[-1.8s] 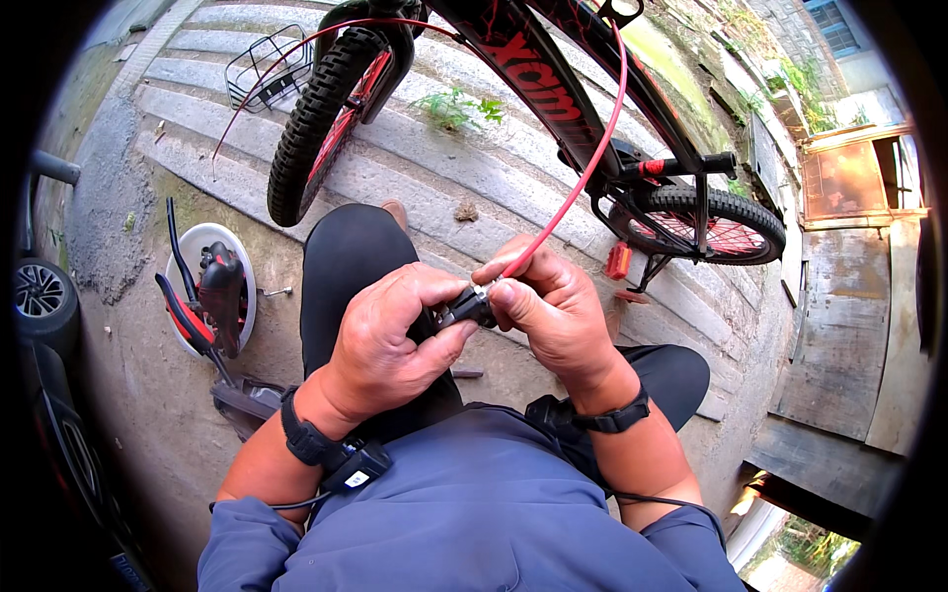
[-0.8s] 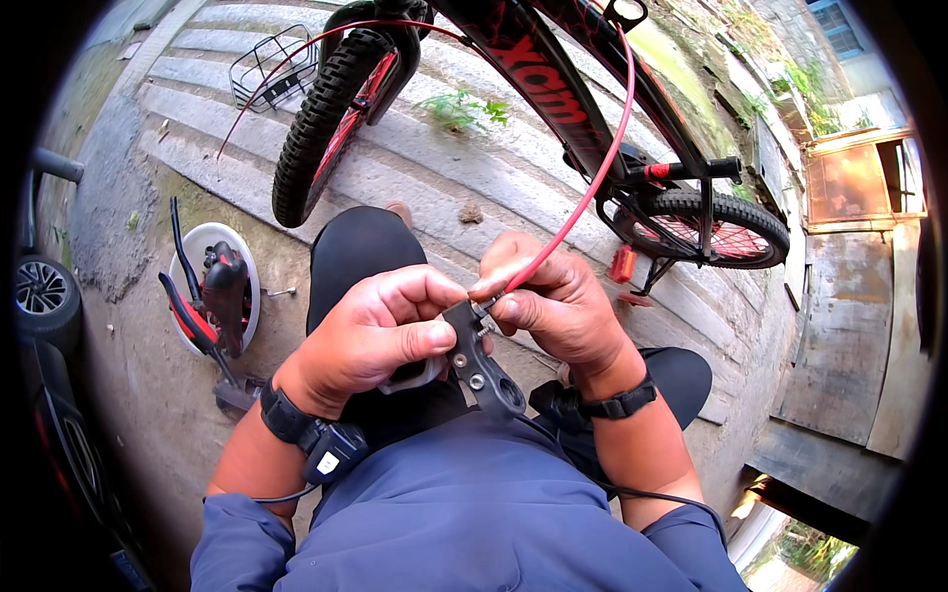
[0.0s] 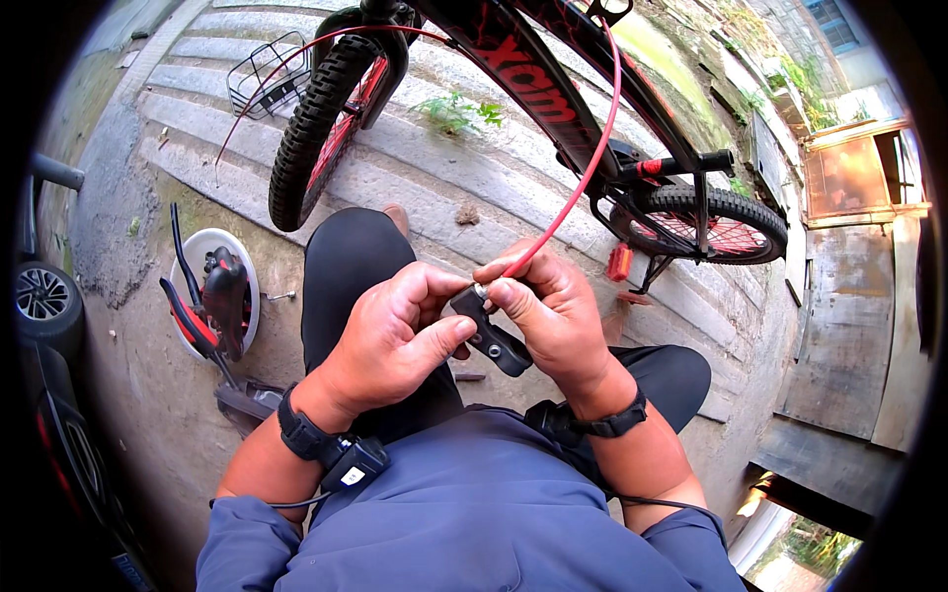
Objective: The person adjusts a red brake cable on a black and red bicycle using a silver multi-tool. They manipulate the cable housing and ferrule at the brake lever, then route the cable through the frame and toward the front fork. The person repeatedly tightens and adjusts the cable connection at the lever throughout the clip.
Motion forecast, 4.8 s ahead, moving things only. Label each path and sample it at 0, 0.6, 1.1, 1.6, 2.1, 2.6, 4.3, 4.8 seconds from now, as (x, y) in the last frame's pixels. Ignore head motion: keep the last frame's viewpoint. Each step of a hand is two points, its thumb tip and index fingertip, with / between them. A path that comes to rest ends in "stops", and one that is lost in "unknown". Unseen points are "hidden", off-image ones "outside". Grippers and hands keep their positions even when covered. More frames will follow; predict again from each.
black and silver brake lever: (483, 326) (483, 311) (485, 326) (491, 315) (497, 319) (497, 321) (491, 308) (498, 307)
left hand: (469, 324)/(467, 294) (485, 333)/(474, 301) (467, 332)/(470, 306) (478, 326)/(477, 293) (484, 336)/(482, 302) (478, 325)/(485, 297) (499, 326)/(495, 290) (498, 323)/(496, 290)
right hand: (491, 287)/(483, 276) (500, 295)/(500, 285) (496, 299)/(492, 285) (500, 291)/(499, 270) (513, 294)/(510, 285) (511, 296)/(499, 270) (510, 302)/(510, 284) (521, 297)/(517, 282)

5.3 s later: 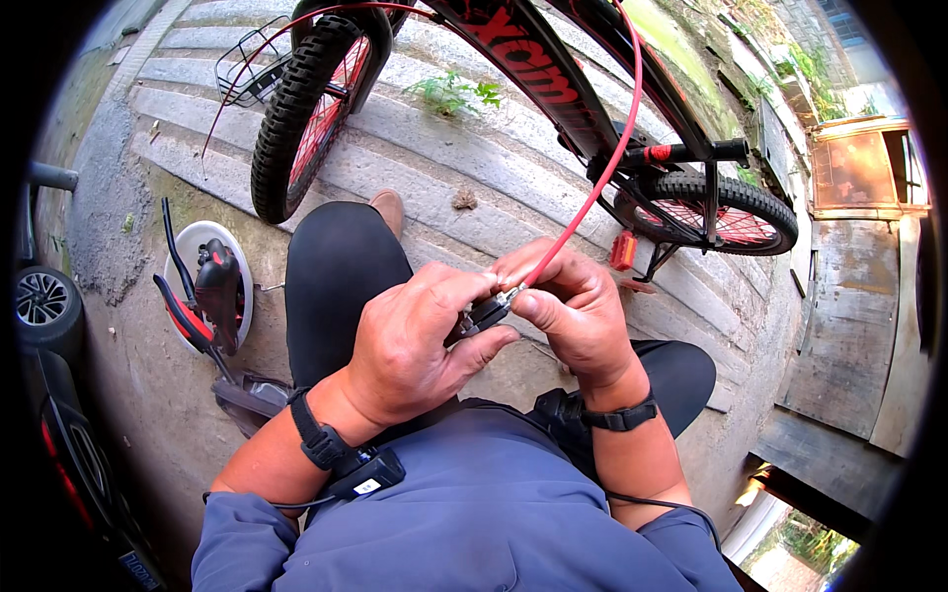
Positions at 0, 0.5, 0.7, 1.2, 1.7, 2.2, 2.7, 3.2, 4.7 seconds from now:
red brake cable: (624, 144) (609, 144) (611, 144) (618, 142) (622, 142) (627, 142) (630, 141) (628, 140) (621, 111)
right hand: (511, 303)/(509, 287) (501, 297)/(502, 293) (500, 298)/(501, 293) (502, 296)/(502, 287) (518, 286)/(509, 274) (515, 290)/(510, 277) (518, 299)/(510, 276) (542, 263)/(527, 257) (609, 175)/(579, 186)

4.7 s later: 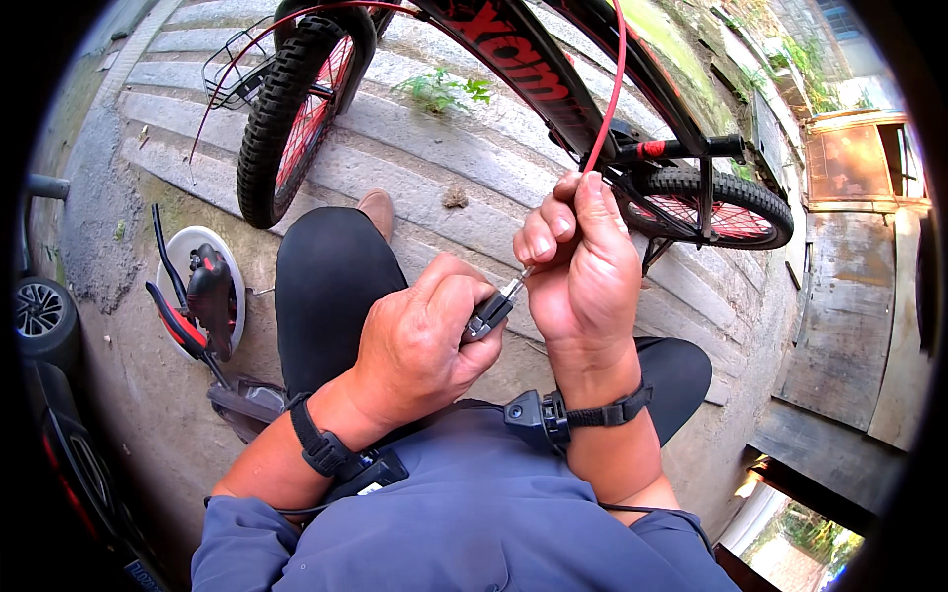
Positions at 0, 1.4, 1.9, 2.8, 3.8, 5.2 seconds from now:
black and silver brake lever: (490, 312) (537, 295) (511, 285) (531, 293) (655, 300) (626, 286)
red brake cable: (612, 107) (634, 85) (617, 59) (623, 81) (671, 172) (631, 158)
left hand: (492, 318)/(482, 298) (289, 320)/(287, 317) (293, 356)/(290, 355) (305, 371)/(304, 370) (276, 372)/(285, 370) (628, 259)/(623, 258)
right hand: (600, 173)/(570, 185) (573, 249)/(542, 251) (544, 244)/(516, 249) (571, 249)/(535, 249) (667, 264)/(649, 271) (618, 302)/(625, 228)

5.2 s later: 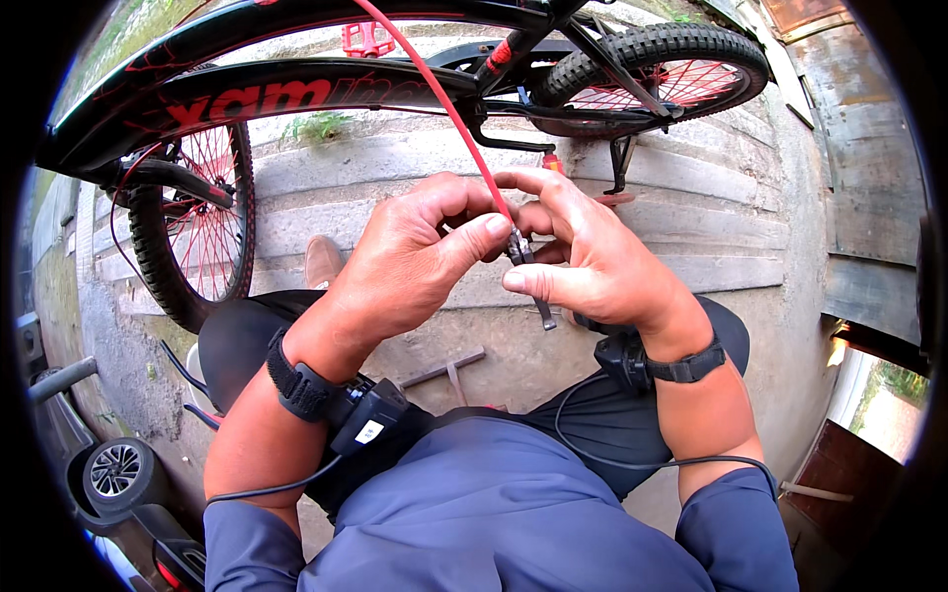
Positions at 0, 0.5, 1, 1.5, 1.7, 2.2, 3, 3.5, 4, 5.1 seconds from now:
black and silver brake lever: (521, 256) (515, 239) (522, 229) (526, 240) (530, 240) (542, 246) (541, 277) (536, 279) (532, 281) (523, 290)
red brake cable: (441, 98) (426, 87) (428, 74) (417, 78) (412, 78) (393, 85) (380, 99) (373, 103) (361, 106) (356, 114)
left hand: (503, 223)/(507, 220) (502, 216)/(509, 211) (481, 201)/(500, 170) (493, 221)/(523, 200) (498, 226)/(522, 205) (493, 233)/(513, 212) (480, 269)/(498, 246) (474, 273)/(491, 252) (478, 274)/(488, 255) (463, 286)/(477, 265)
right hand: (514, 283)/(495, 180) (505, 262)/(505, 189) (517, 247)/(509, 220) (517, 260)/(512, 234) (519, 262)/(515, 232) (518, 266)/(523, 231) (523, 307)/(517, 264) (519, 307)/(513, 267) (518, 307)/(516, 273) (512, 314)/(511, 282)

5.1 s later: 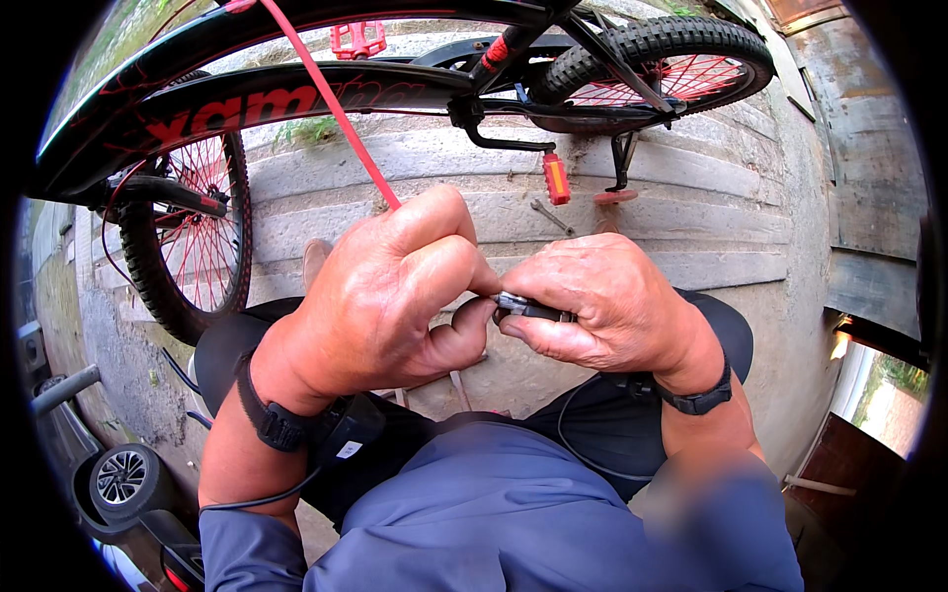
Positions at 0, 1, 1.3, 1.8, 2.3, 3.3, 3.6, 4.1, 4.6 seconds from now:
black and silver brake lever: (526, 306) (529, 307) (536, 313) (538, 333) (537, 339) (532, 334) (530, 328) (521, 325) (517, 322)
red brake cable: (344, 123) (323, 119) (324, 122) (332, 138) (327, 156) (306, 166) (309, 160) (311, 151) (308, 150)
left hand: (463, 303)/(477, 283) (472, 282)/(487, 259) (481, 289)/(493, 260) (473, 329)/(452, 296) (451, 339)/(415, 319) (438, 341)/(408, 326) (453, 325)/(425, 311) (460, 313)/(439, 294) (454, 306)/(421, 295)
right hand: (515, 331)/(513, 297) (517, 342)/(507, 293) (518, 355)/(501, 315) (513, 371)/(518, 336) (520, 383)/(513, 342) (511, 368)/(510, 332) (513, 370)/(512, 339) (512, 370)/(502, 340) (516, 377)/(483, 328)

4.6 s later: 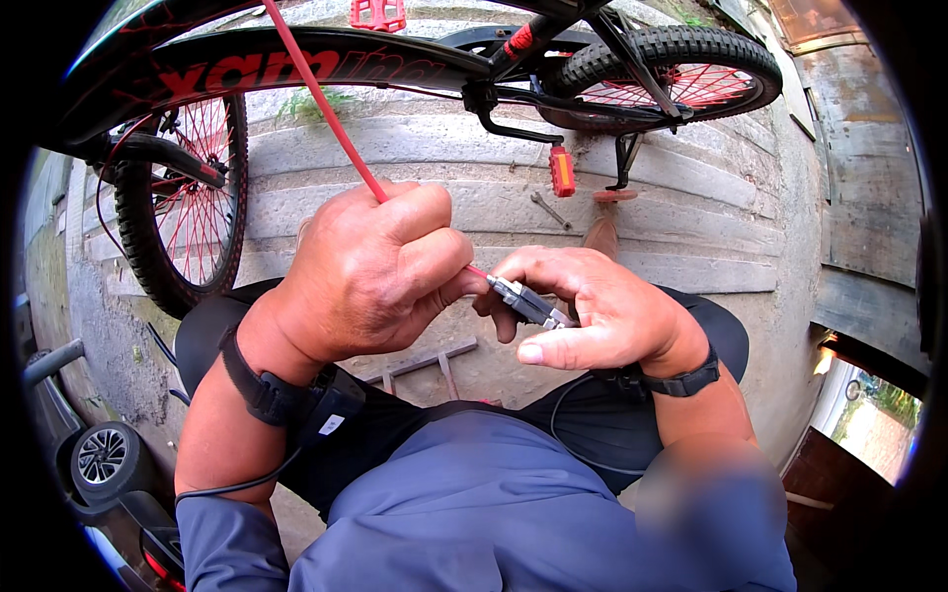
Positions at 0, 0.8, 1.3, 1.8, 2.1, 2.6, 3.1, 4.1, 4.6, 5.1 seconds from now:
black and silver brake lever: (527, 303) (516, 287) (517, 284) (521, 261) (523, 265) (561, 198) (549, 203) (572, 179) (598, 172) (601, 170)
red brake cable: (329, 114) (306, 94) (309, 86) (306, 86) (308, 95) (471, 36) (464, 28) outside stops
left hand: (465, 285)/(434, 271) (460, 244)/(430, 227) (470, 239)/(437, 220) (458, 240)/(445, 217) (457, 246)/(448, 230) (498, 269)/(481, 214) (507, 241)/(501, 193) (534, 234)/(542, 239) (483, 175)/(460, 192) (495, 182)/(472, 193)
right hand: (526, 359)/(492, 308) (546, 393)/(471, 278) (511, 355)/(467, 294) (516, 302)/(492, 258) (524, 301)/(506, 264) (547, 233)/(524, 207) (538, 222)/(498, 185) (529, 194)/(520, 154) (551, 188)/(547, 150) (558, 180)/(552, 146)

